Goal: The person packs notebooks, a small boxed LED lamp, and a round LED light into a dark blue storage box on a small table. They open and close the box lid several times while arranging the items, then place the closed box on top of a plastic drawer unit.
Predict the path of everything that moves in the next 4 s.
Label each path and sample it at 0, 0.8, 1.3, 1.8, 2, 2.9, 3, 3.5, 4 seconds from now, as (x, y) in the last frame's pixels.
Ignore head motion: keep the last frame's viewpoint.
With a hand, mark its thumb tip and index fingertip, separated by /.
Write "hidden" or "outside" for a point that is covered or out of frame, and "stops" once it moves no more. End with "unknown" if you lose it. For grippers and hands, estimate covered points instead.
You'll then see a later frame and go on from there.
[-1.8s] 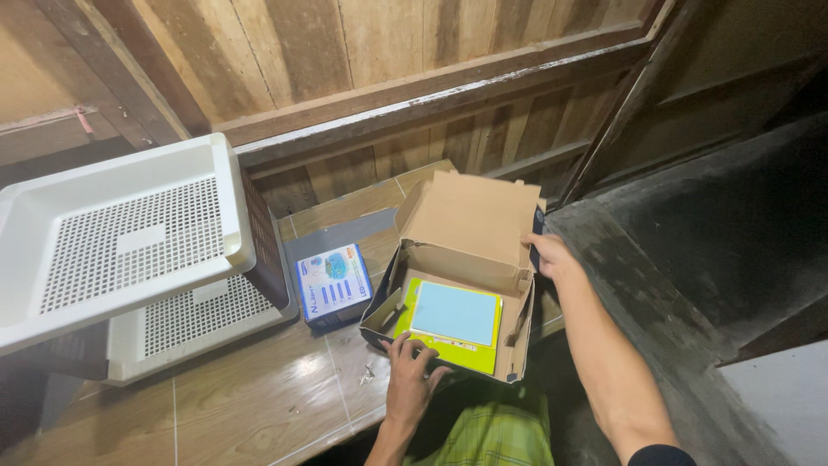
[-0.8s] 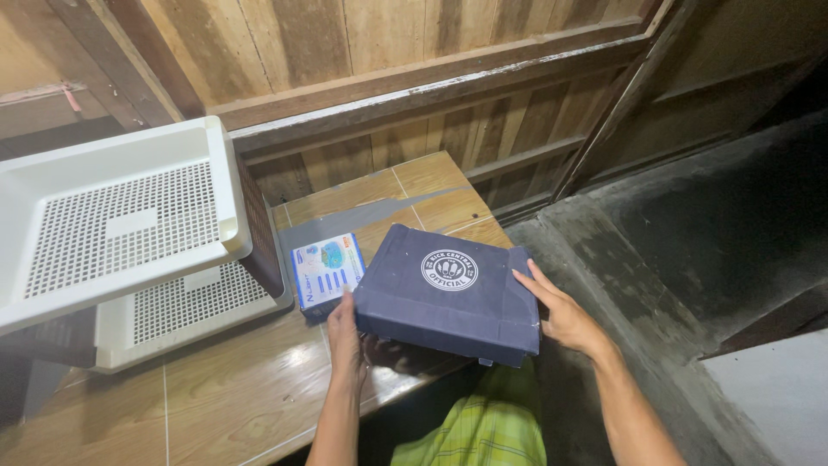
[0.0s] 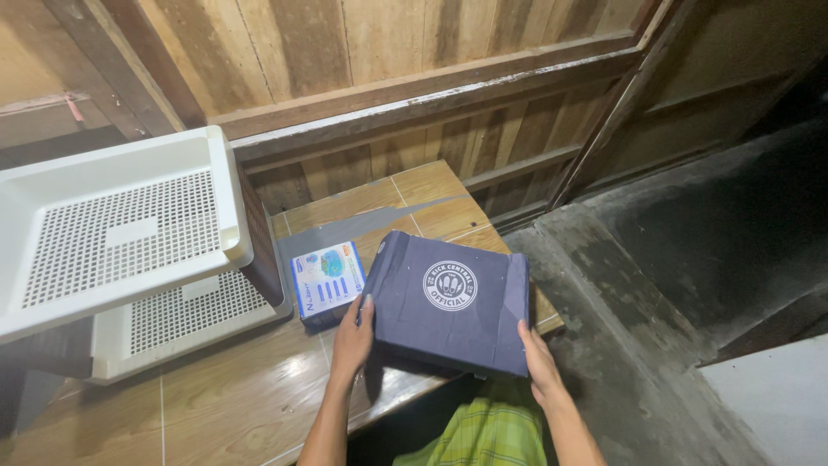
dark blue cardboard shoebox: (448, 304) (458, 311) (477, 296) (229, 234) (62, 208) (36, 189) (45, 197) (54, 204) (27, 220)
left hand: (368, 303)/(358, 296) (387, 303)/(395, 305) (390, 307)/(374, 290) (74, 260)/(105, 245) outside outside/(0, 225) outside/(3, 227) outside outside
right hand: (523, 323)/(511, 318) (531, 323)/(513, 328) (577, 302)/(549, 309) (414, 213)/(386, 233) (289, 168)/(275, 200) (192, 142)/(221, 168) (192, 146)/(220, 172) (202, 159)/(218, 175) (226, 153)/(233, 174)

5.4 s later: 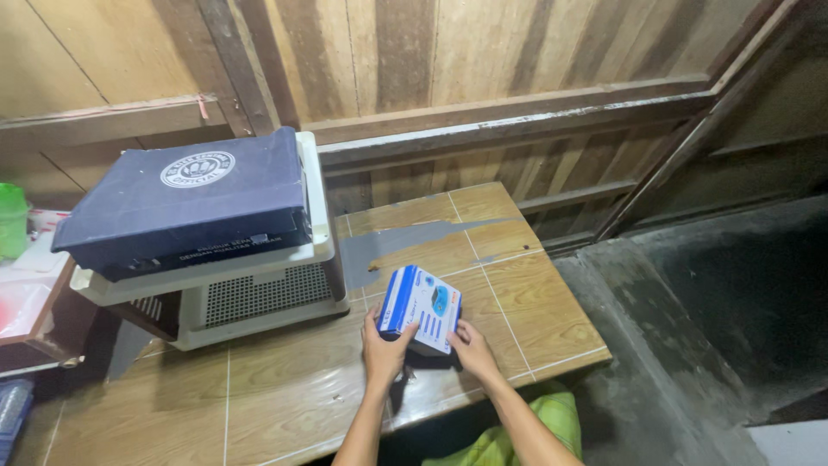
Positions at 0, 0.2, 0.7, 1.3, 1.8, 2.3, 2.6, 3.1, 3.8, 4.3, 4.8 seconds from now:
blue and white LED lamp box: (420, 311) (437, 328) (421, 340) (423, 333) (419, 334) (434, 328) (435, 332) (436, 330) (433, 337) (437, 335) (447, 333)
left hand: (417, 324)/(377, 303) (430, 345)/(401, 293) (403, 364)/(391, 294) (447, 350)/(386, 341) (456, 354)/(386, 342) (464, 358)/(389, 333) (423, 334)/(396, 321) (393, 323)/(391, 323) (383, 325)/(383, 331) (432, 355)/(411, 316) (440, 346)/(408, 327)
right hand: (446, 325)/(449, 312) (468, 305)/(477, 282) (441, 350)/(422, 319) (441, 348)/(425, 310) (435, 353)/(430, 308) (450, 288)/(438, 264) (442, 311)/(437, 291) (455, 287)/(446, 276) (429, 327)/(440, 314) (443, 345)/(452, 317) (455, 339)/(458, 314)

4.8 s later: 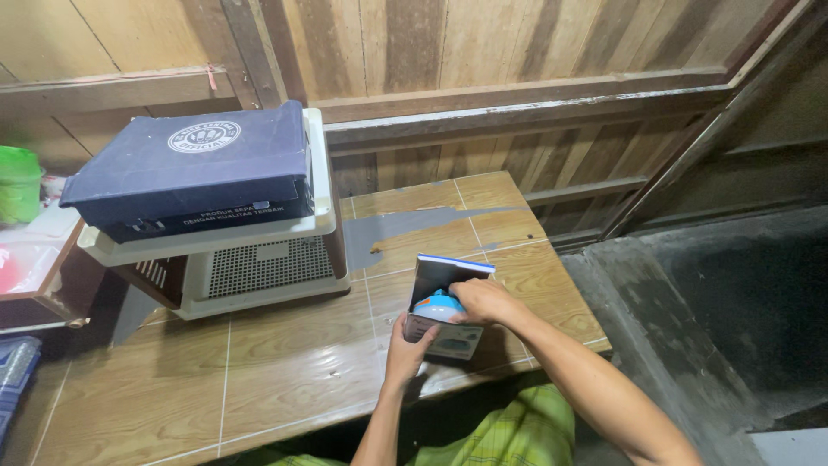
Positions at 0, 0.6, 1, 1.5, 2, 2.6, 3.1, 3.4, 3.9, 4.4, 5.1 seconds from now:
blue and white LED lamp box: (446, 317) (445, 318) (428, 313) (416, 309) (386, 329) (396, 329) (411, 312) (405, 304) stops
round blue and white LED lamp: (439, 307) (449, 311) (457, 315) (466, 319) (487, 307) (497, 306) (519, 302) (516, 301) (481, 311) (500, 291) (509, 283)
left hand: (438, 329)/(408, 310) (442, 305)/(409, 260) (429, 291)/(395, 249) (405, 286)/(371, 254) (355, 314)/(346, 309) (411, 292)/(381, 268) (373, 278)/(368, 276) (375, 318)/(358, 312) (375, 324)/(377, 292) (372, 327)/(362, 267) (373, 327)/(358, 270)
right hand: (454, 322)/(458, 298) (470, 325)/(455, 313) (465, 321)/(440, 312) (482, 321)/(454, 311) (518, 312)/(492, 302) (523, 319)/(499, 308) (547, 323)/(517, 304) (548, 321)/(503, 292) (519, 321)/(462, 294) (534, 308)/(484, 277) (540, 302)/(504, 281)

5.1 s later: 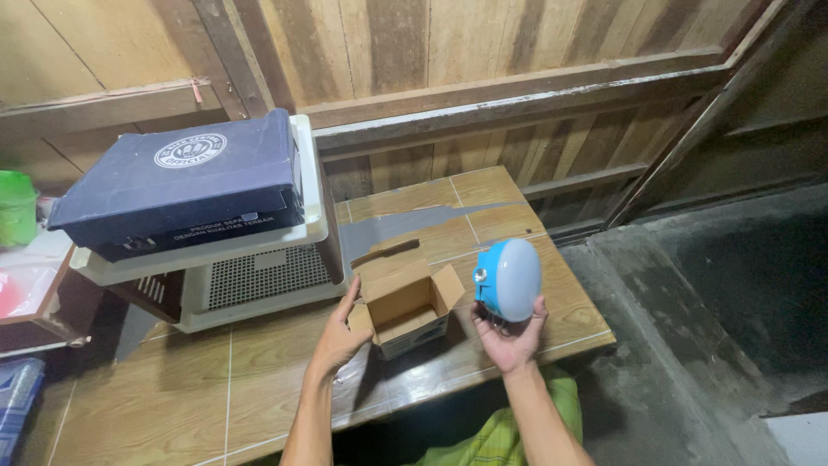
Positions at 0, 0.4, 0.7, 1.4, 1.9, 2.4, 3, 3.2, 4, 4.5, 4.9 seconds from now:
blue and white LED lamp box: (406, 308) (409, 314) (413, 325) (411, 319) stops
round blue and white LED lamp: (508, 280) (461, 269) (413, 288) (401, 315) (401, 320) (403, 322) (403, 323) (407, 317) (412, 315) hidden hidden
left hand: (374, 331)/(356, 274) (383, 327)/(367, 271) (380, 328)/(366, 271) (378, 328)/(365, 272) (379, 327)/(366, 268) (378, 322)/(365, 270) (377, 321)/(365, 270) (380, 318)/(362, 273) (376, 312)/(371, 277) (396, 330)/(395, 302) (395, 338)/(402, 314)
right hand: (542, 297)/(505, 278) (482, 292)/(481, 237) (432, 313)/(420, 257) (421, 331)/(405, 295) (419, 343)/(404, 300) (417, 344)/(407, 306) (411, 341)/(403, 303) (417, 321)/(414, 291) (433, 309)/(436, 257) (437, 319)/(428, 300) (441, 329)/(428, 311)

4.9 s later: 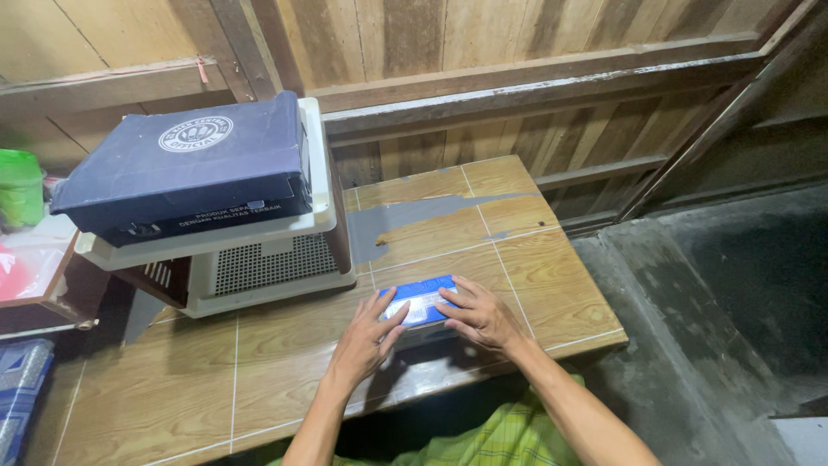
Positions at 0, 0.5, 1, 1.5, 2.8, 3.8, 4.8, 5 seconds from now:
dark blue cardboard shoebox: (189, 171) (189, 171) (189, 171) (189, 171) (189, 171) (201, 160) (152, 93) (207, 83)
blue and white LED lamp box: (423, 309) (431, 305) (417, 326) (337, 333) (245, 269) (227, 269) stops
left hand: (402, 330)/(409, 306) (428, 335)/(426, 274) (390, 325)/(378, 300) (302, 351)/(302, 329) (217, 251)/(221, 254) (90, 160)/(108, 185) (6, 117)/(38, 131) (61, 124)/(98, 141)
right hand: (449, 322)/(437, 304) (452, 319)/(456, 285) (449, 329)/(441, 310) (374, 326)/(368, 305) (257, 246)/(268, 250) (302, 117)/(297, 130) (317, 81)/(307, 88) (395, 80)/(377, 81)

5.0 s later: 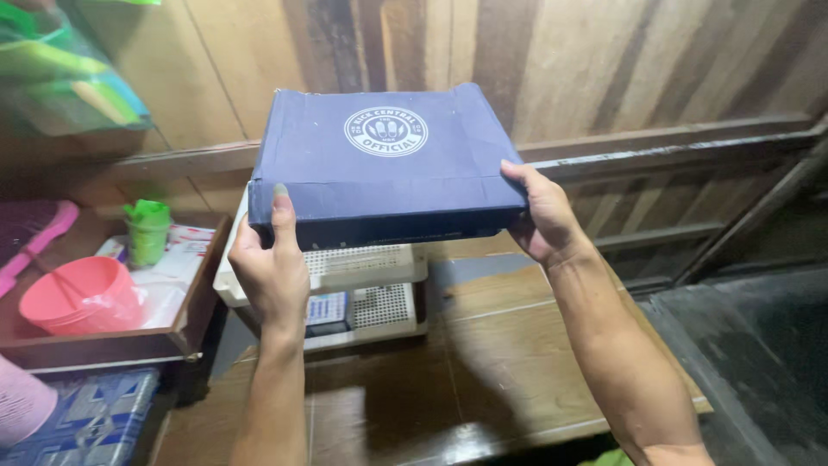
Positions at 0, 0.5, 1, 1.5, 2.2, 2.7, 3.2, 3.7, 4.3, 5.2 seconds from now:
dark blue cardboard shoebox: (386, 168) (578, 273) (562, 348) (564, 359) (598, 350) (593, 337) (563, 316) (555, 326) (585, 308) (585, 308)
stack of blue and yellow-green notebooks: hidden hidden hidden hidden hidden (537, 360) (534, 364) (539, 356) (545, 379) (484, 383)
left hand: (281, 195)/(289, 206) (492, 320)/(487, 315) (494, 390)/(487, 385) (517, 416)/(470, 387) (527, 406)/(512, 361) (473, 279)/(475, 235) (471, 255)/(443, 227) (476, 292)/(444, 274) (486, 354)/(520, 368) (440, 395)/(455, 385)
right hand: (509, 165)/(487, 164) (657, 281)/(639, 279) (620, 353)/(602, 344) (630, 362)/(620, 352) (697, 354)/(672, 333) (549, 334)/(575, 319) (546, 365)/(577, 346) (552, 348)/(548, 336) (571, 347)/(553, 325) (530, 362)/(526, 353)

